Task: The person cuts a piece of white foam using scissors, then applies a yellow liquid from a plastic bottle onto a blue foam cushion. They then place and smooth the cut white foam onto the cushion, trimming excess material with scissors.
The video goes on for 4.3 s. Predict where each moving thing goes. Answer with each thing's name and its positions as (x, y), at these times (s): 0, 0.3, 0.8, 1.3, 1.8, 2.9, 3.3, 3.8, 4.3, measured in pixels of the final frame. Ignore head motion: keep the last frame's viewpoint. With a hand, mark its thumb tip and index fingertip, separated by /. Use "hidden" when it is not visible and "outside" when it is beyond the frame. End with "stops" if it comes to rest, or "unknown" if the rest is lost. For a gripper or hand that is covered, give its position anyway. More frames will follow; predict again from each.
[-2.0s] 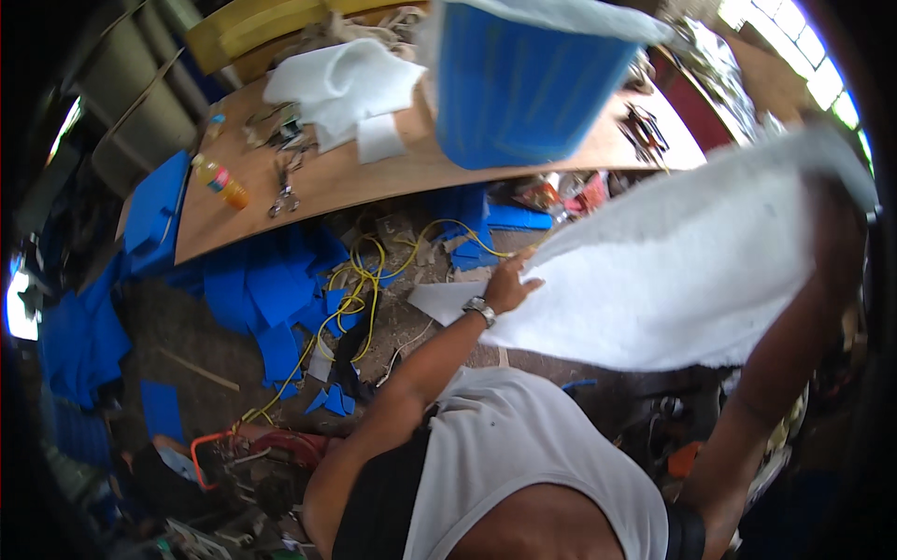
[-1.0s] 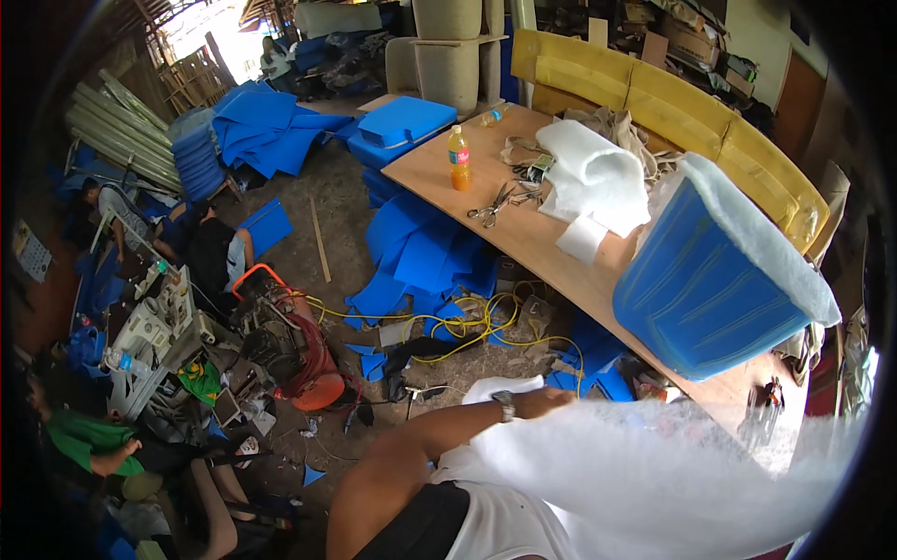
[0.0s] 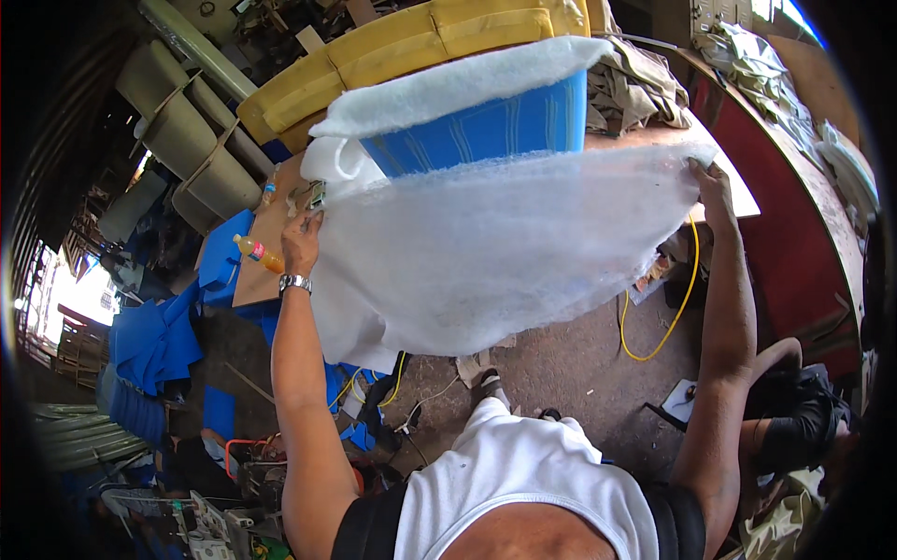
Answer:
large white foam sheet: (498, 245) (470, 184) (452, 187) (485, 176) (526, 167) (548, 117) (505, 162) (486, 158) (536, 135)
left hand: (319, 215)/(315, 211) (302, 168)/(299, 164) (301, 152)/(297, 148) (334, 178)/(324, 176) (436, 168)/(429, 171) (483, 74)/(475, 60) (591, 156)/(598, 138) (583, 132)/(586, 104) (577, 155)/(573, 107)
right hand: (692, 161)/(687, 161) (689, 123)/(686, 120) (712, 111)/(708, 103) (661, 74)/(651, 68) (641, 77)/(631, 70) (638, 78)/(633, 77) (632, 83)/(626, 78) (637, 149)/(617, 129) (617, 208)/(622, 185)

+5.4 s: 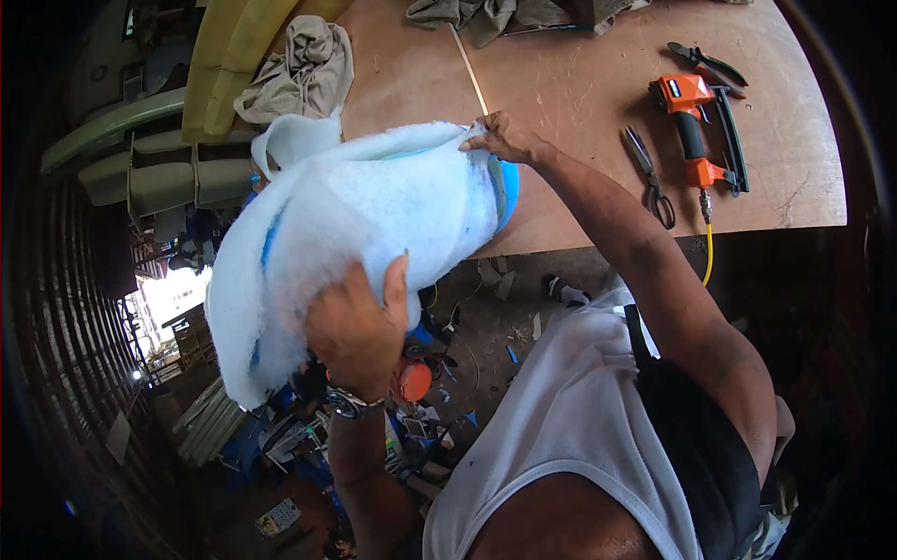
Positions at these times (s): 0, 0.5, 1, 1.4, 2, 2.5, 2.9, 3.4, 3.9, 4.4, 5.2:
large white foam sheet: (385, 231) (368, 244) (369, 245) (378, 253) (392, 247) (355, 255) (376, 234) (376, 234) (373, 264) (298, 325) (276, 280)
left hand: (413, 267)/(358, 237) (431, 228)/(385, 189) (381, 296)/(340, 269) (327, 296)/(274, 282) (309, 271)/(276, 269) (353, 295)/(312, 276) (350, 401)/(345, 398) (306, 332)/(310, 325) (314, 246)/(316, 214) (272, 337)/(264, 345) (225, 260)/(216, 274)
right hand: (465, 149)/(473, 143) (498, 172)/(500, 141) (425, 219)/(414, 180) (321, 262)/(281, 212) (341, 242)/(310, 195) (442, 134)/(448, 84) (573, 231)/(564, 218) (604, 288)/(608, 286) (534, 298)/(540, 295) (490, 370)/(492, 371) (295, 321)/(294, 315)

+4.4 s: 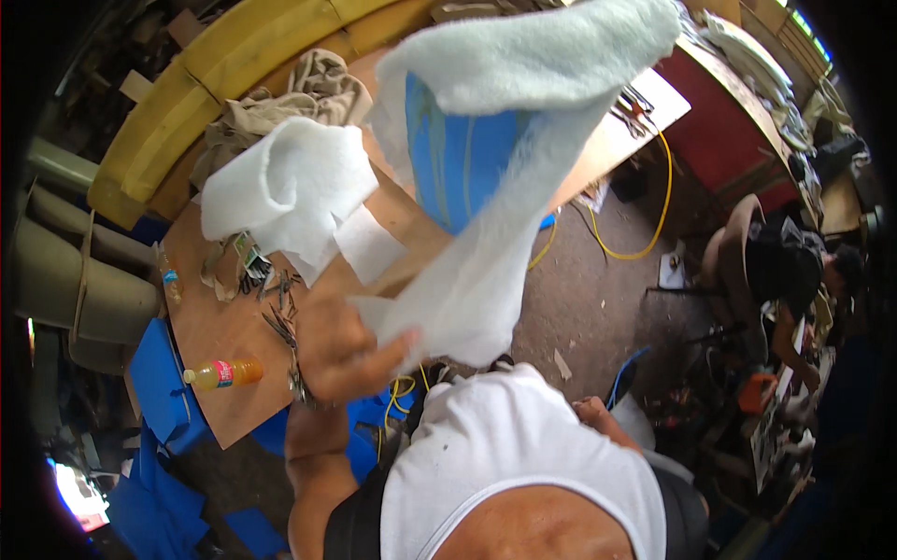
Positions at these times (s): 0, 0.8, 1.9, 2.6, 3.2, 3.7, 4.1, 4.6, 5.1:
large white foam sheet: (498, 245) (413, 189) (470, 198) (441, 172) (400, 160) (436, 164) (481, 167) (509, 152) (495, 163)
left hand: (407, 336)/(416, 333) (283, 154)/(286, 136) (419, 190)/(417, 183) (350, 243)/(336, 242) (238, 185)/(221, 174) (390, 283)/(391, 270) (436, 181)/(437, 181) (359, 258)/(357, 252) (312, 348)/(298, 343)
right hand: (574, 403)/(574, 405) (500, 226)/(498, 212) (446, 150)/(439, 88) (440, 147)/(432, 86) (435, 147)/(427, 89) (437, 149)/(434, 81) (421, 170)/(417, 121) (431, 185)/(422, 158) (385, 314)/(381, 297)

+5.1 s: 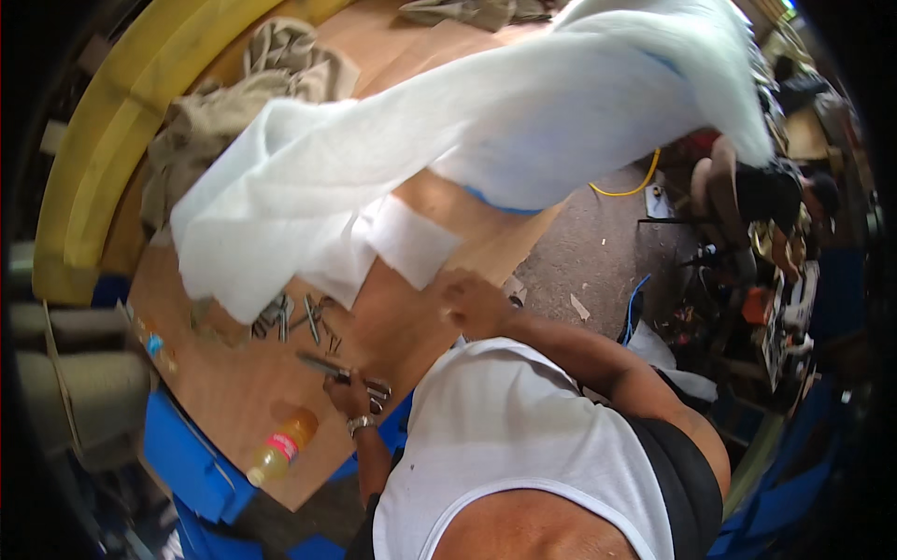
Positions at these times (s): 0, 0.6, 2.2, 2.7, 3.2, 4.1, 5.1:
large white foam sheet: (547, 133) (547, 133) (566, 131) (544, 135) (540, 133) (537, 137) (512, 154)
large silver scissors: (348, 378) (361, 293) (857, 277) (760, 90) (666, 59) (574, 63) (501, 86)
left hand: (356, 370)/(336, 370) (366, 308)/(346, 266) (520, 89)/(518, 47) (476, 63)/(486, 41) (483, 33)/(485, 28) (453, 24)/(456, 20) (312, 33)/(316, 31)
right hand: (453, 316)/(442, 298) (426, 316)/(403, 307) (777, 359)/(821, 323) unknown

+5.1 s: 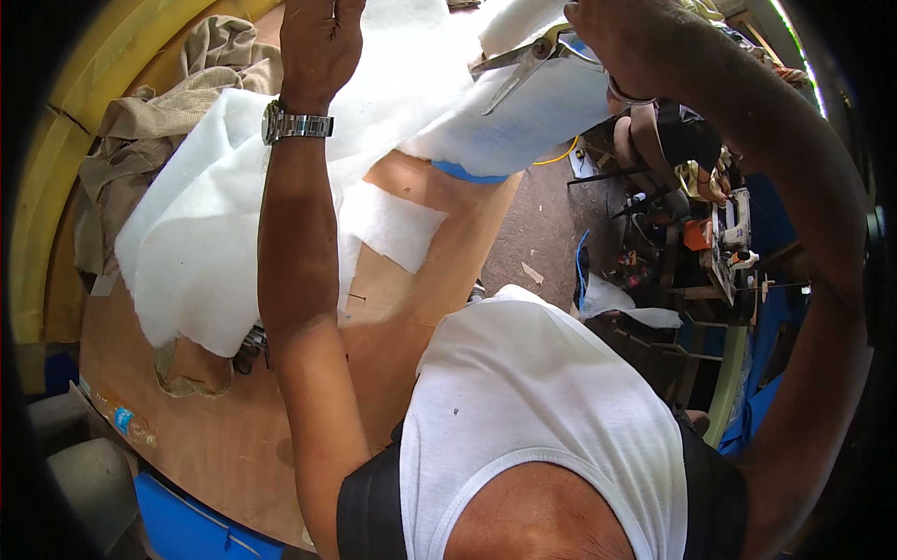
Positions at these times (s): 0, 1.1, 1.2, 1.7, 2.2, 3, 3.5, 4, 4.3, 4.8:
large white foam sheet: (505, 119) (517, 133) (517, 133) (517, 133) (517, 133) (556, 98) (569, 99) (569, 99) (569, 99) (571, 86)
large silver scissors: (541, 50) (451, 112) (453, 106) (422, 111) (449, 22) (431, 129) (395, 131) (394, 251) (418, 277) (408, 263)
wide white foam offcut: hidden (289, 141) (282, 141) (177, 211) (235, 312) stops
small white foam scrap: hidden hidden hidden hidden hidden (399, 145) (241, 189) (301, 229) stops
left hand: outside (172, 49)/(178, 46) (149, 67)/(156, 63) (55, 217)/(44, 233) (401, 153)/(383, 109) (382, 136)/(384, 130) (228, 199)/(217, 202) (215, 281)/(200, 282) (490, 151)/(498, 136) (578, 2)/outside
right hand: (608, 86)/(570, 41) (510, 117)/(493, 92) (510, 115)/(494, 91) (487, 128)/(468, 87) (534, 15)/(525, 3) (482, 144)/(472, 122) (413, 178)/(436, 161) (428, 287)/(432, 281) (443, 265)/(434, 255) (593, 133)/(577, 98)

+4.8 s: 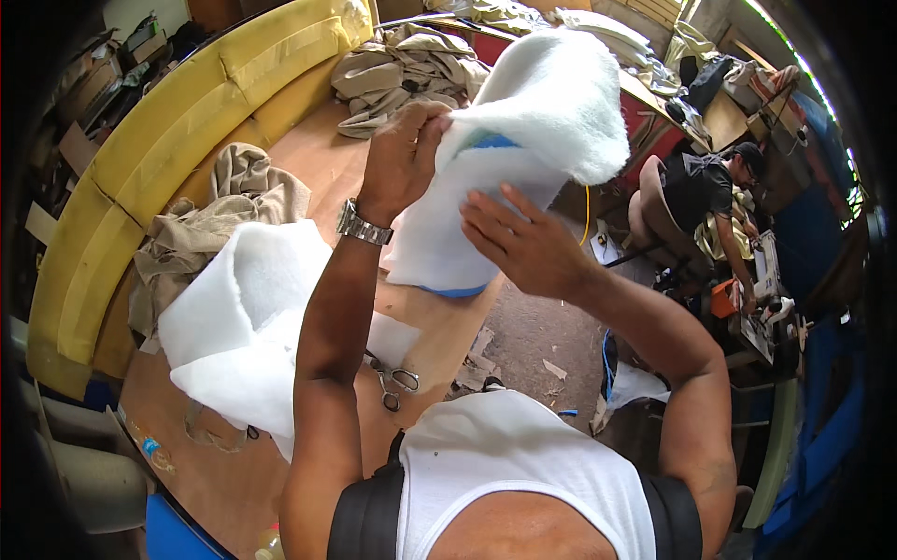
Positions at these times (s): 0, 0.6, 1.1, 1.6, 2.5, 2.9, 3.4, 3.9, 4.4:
large white foam sheet: (462, 210) (469, 204) (498, 207) (509, 197) (497, 205) (466, 184) stops
left hand: (444, 125)/(445, 114) (446, 285)/(439, 268) (415, 239)/(410, 215) (409, 226)/(413, 220) (440, 278)/(420, 257) (408, 274)/(403, 268) outside/(422, 0) (537, 131)/(521, 82) (470, 178)/(380, 178)
right hand: (500, 249)/(475, 219) (490, 262)/(472, 249) (472, 296)/(453, 286) (450, 251)/(432, 234) (414, 267)/(419, 259) (420, 281)/(416, 272) (502, 372)/(498, 371) (589, 370)/(588, 369) (588, 302)/(584, 291)

